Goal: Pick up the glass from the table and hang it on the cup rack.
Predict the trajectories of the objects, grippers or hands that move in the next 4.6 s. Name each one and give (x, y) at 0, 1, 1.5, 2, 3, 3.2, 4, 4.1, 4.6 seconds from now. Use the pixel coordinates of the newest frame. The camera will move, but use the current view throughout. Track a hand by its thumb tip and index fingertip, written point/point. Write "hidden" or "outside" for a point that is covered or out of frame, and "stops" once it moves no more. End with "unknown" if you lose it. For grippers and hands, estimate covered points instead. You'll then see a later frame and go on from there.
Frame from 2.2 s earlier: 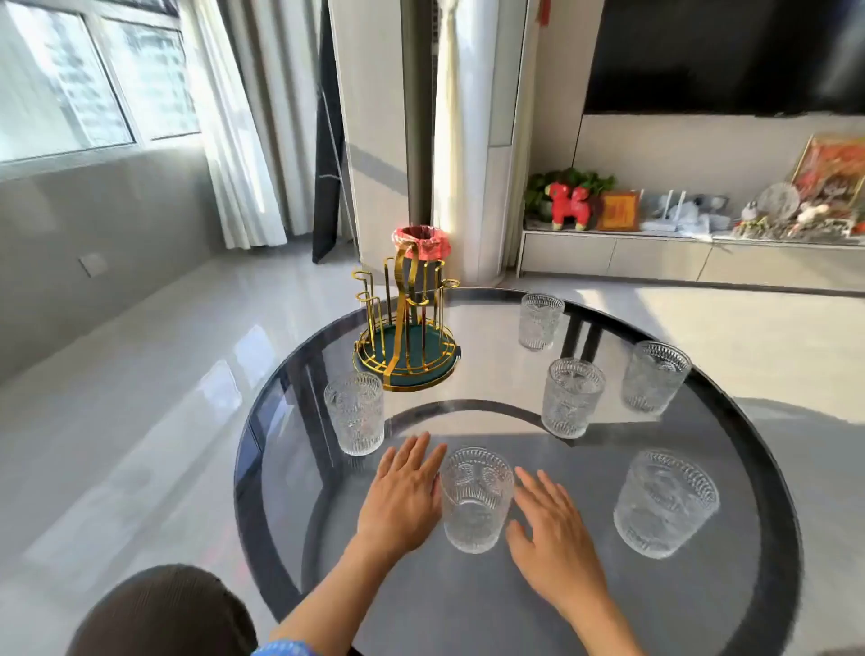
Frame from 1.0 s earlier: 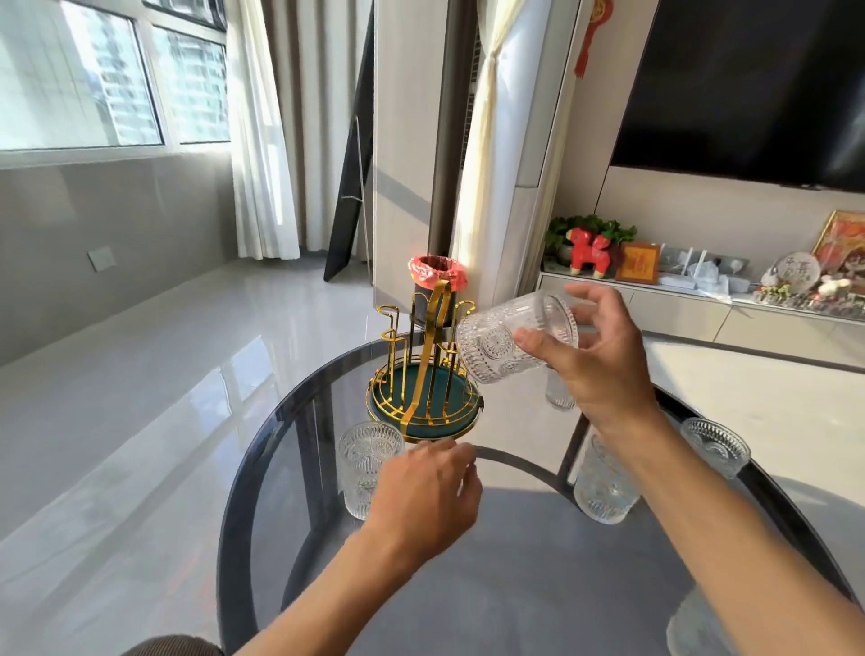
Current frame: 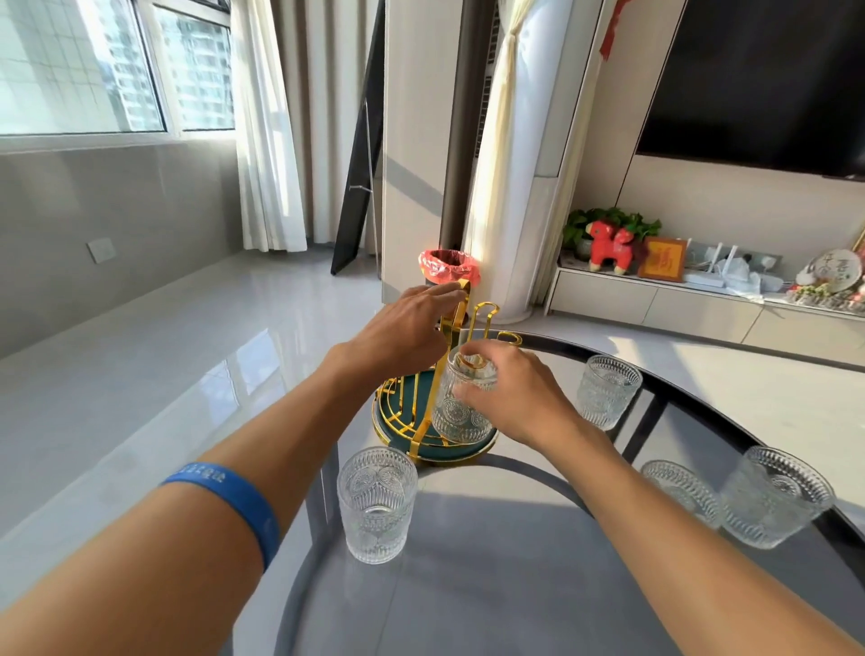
clear ribbed glass: (377, 505) (491, 453) (557, 312) (518, 362) (519, 377) stops
clear ribbed glass: (679, 498) (679, 498) (679, 498) (679, 498) (668, 537) (603, 520) (380, 334) (386, 340) (398, 372)
left hand: (432, 337)/(463, 290) (520, 505)/(505, 410) (467, 299)/(464, 291) (471, 289)/(469, 286) (575, 532)/(553, 466) (554, 504)/(531, 489) (402, 342)/(368, 291) (410, 357)/(383, 304) (418, 376)/(402, 335)
right hand: (456, 380)/(461, 342) (513, 412)/(486, 428) (538, 312)/(565, 273) (500, 376)/(508, 330) (649, 556)/(645, 469) (609, 553)/(609, 467) (464, 299)/(452, 286) (467, 304)/(453, 301) (472, 320)/(452, 297)

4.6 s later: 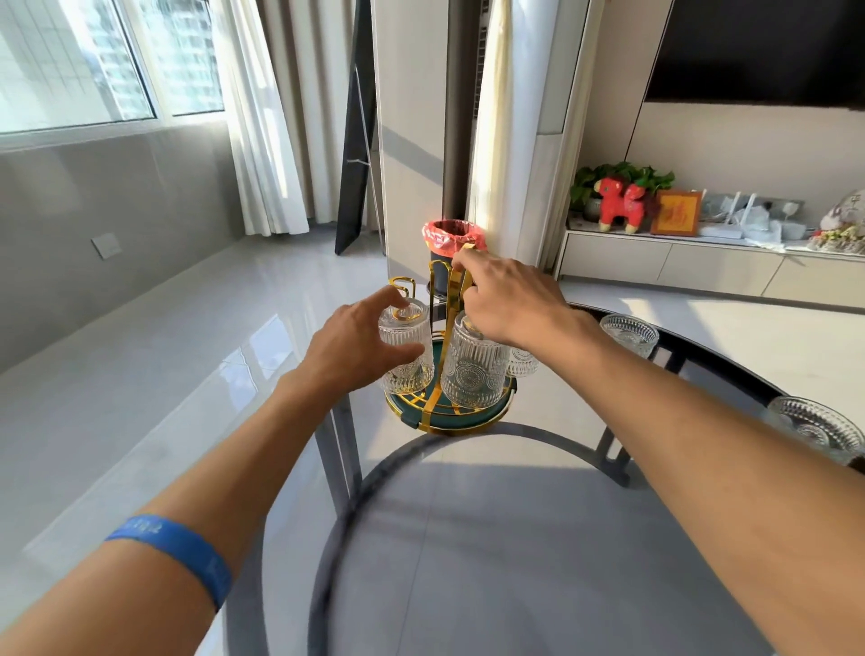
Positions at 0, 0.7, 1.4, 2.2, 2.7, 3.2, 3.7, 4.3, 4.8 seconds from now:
clear ribbed glass: outside outside outside (410, 285) (391, 257) (392, 291) stops
clear ribbed glass: (814, 429) (814, 429) (814, 429) (814, 429) (814, 429) (814, 429) (814, 429) (814, 429) (787, 444)
left hand: (425, 348)/(407, 308) (532, 447)/(511, 395) (590, 594)/(566, 531) (415, 266)/(374, 230) (412, 261)/(384, 218) (415, 297)/(403, 279) (451, 254)/(443, 214) (673, 521)/(649, 449) (681, 524)/(649, 460)
right hand: (477, 287)/(455, 265) (586, 518)/(566, 454) outside/(747, 617) (502, 310)/(508, 284) (461, 282)/(458, 246) (450, 289)/(452, 238) (498, 292)/(503, 251) (775, 485)/(818, 460) (747, 467)/(804, 453)

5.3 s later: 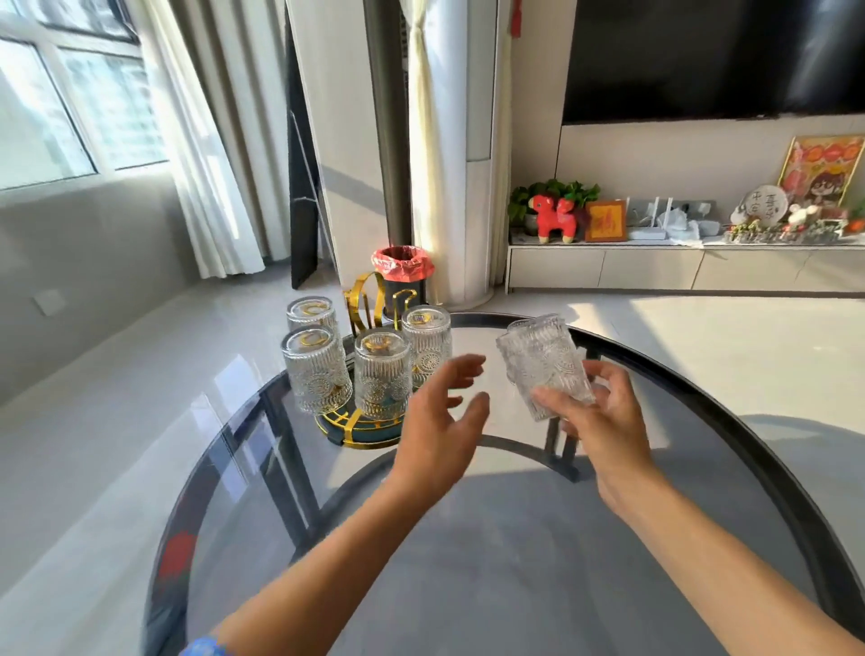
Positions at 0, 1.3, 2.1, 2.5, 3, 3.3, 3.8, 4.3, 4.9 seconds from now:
clear ribbed glass: (546, 365) (402, 310) (410, 298) (410, 298) (410, 298) (410, 298) (410, 298) (410, 298) hidden
clear ribbed glass: (527, 351) (527, 351) (527, 351) (526, 348) (511, 403) (446, 345) (286, 233) (344, 271) (355, 316)
left hand: (477, 385)/(478, 351) (354, 278)/(365, 286) (501, 455)/(493, 414) (501, 449)/(495, 409) (468, 408)/(496, 417) (395, 349)/(426, 345) (264, 217)/(249, 217) (363, 271)/(342, 241) (360, 300)/(358, 281)
right hand: (531, 384)/(571, 358) (391, 315)/(395, 295) (527, 421)/(556, 387) (506, 369)/(542, 348) (483, 438)/(506, 387) (425, 398)/(442, 325) (356, 301)/(352, 262) (368, 314)/(350, 273) (371, 320)/(351, 275)

